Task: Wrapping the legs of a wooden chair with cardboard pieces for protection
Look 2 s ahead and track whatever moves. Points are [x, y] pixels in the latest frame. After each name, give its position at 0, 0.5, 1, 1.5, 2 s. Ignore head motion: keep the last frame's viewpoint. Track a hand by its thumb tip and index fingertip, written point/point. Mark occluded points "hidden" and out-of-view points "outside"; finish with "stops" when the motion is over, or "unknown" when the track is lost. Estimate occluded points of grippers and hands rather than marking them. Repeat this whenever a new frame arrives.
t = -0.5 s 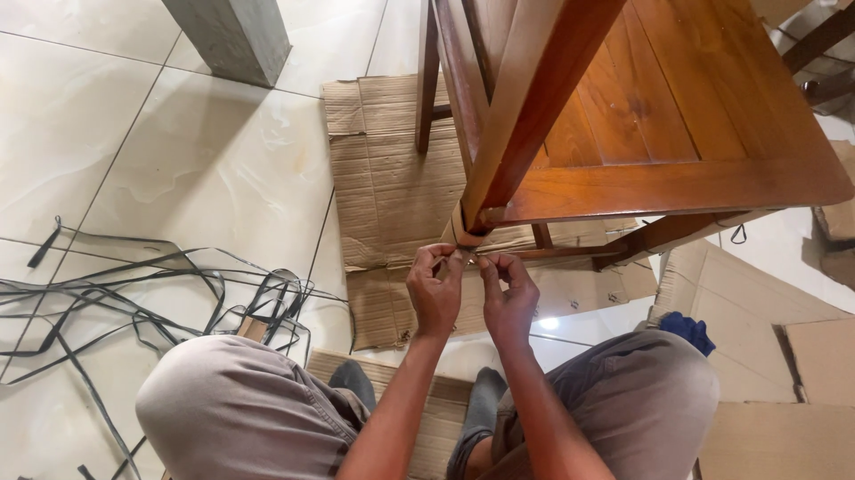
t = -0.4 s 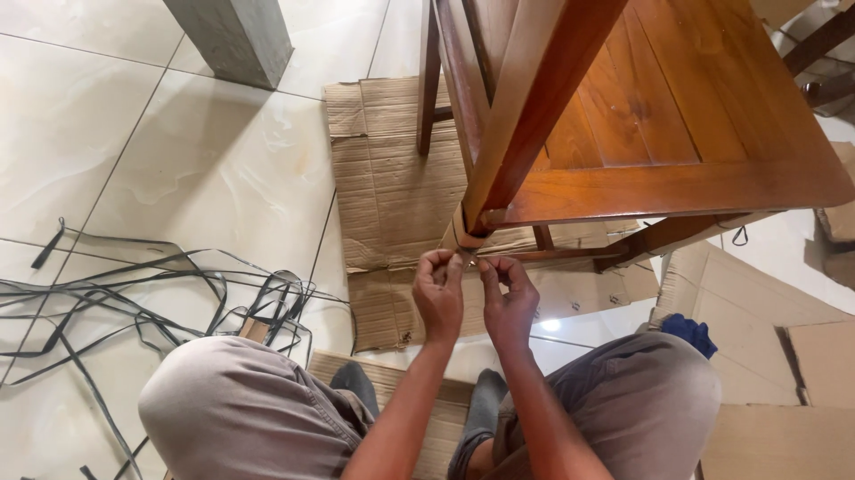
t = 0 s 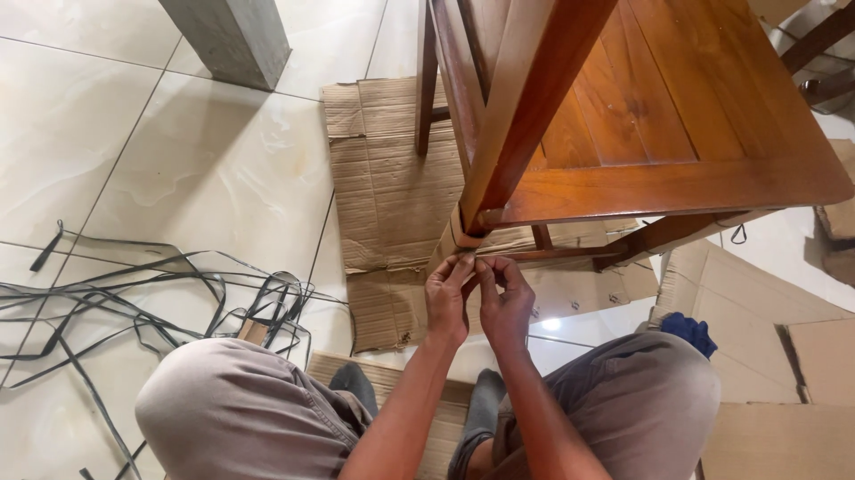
left hand: [471, 256]/[473, 258] [472, 255]/[472, 259] [469, 263]/[468, 262] [461, 259]/[458, 201] [488, 260]/[472, 227]
right hand: [480, 263]/[481, 265] [481, 264]/[475, 272] [501, 264]/[495, 266] [473, 276]/[477, 251] [454, 289]/[466, 255]

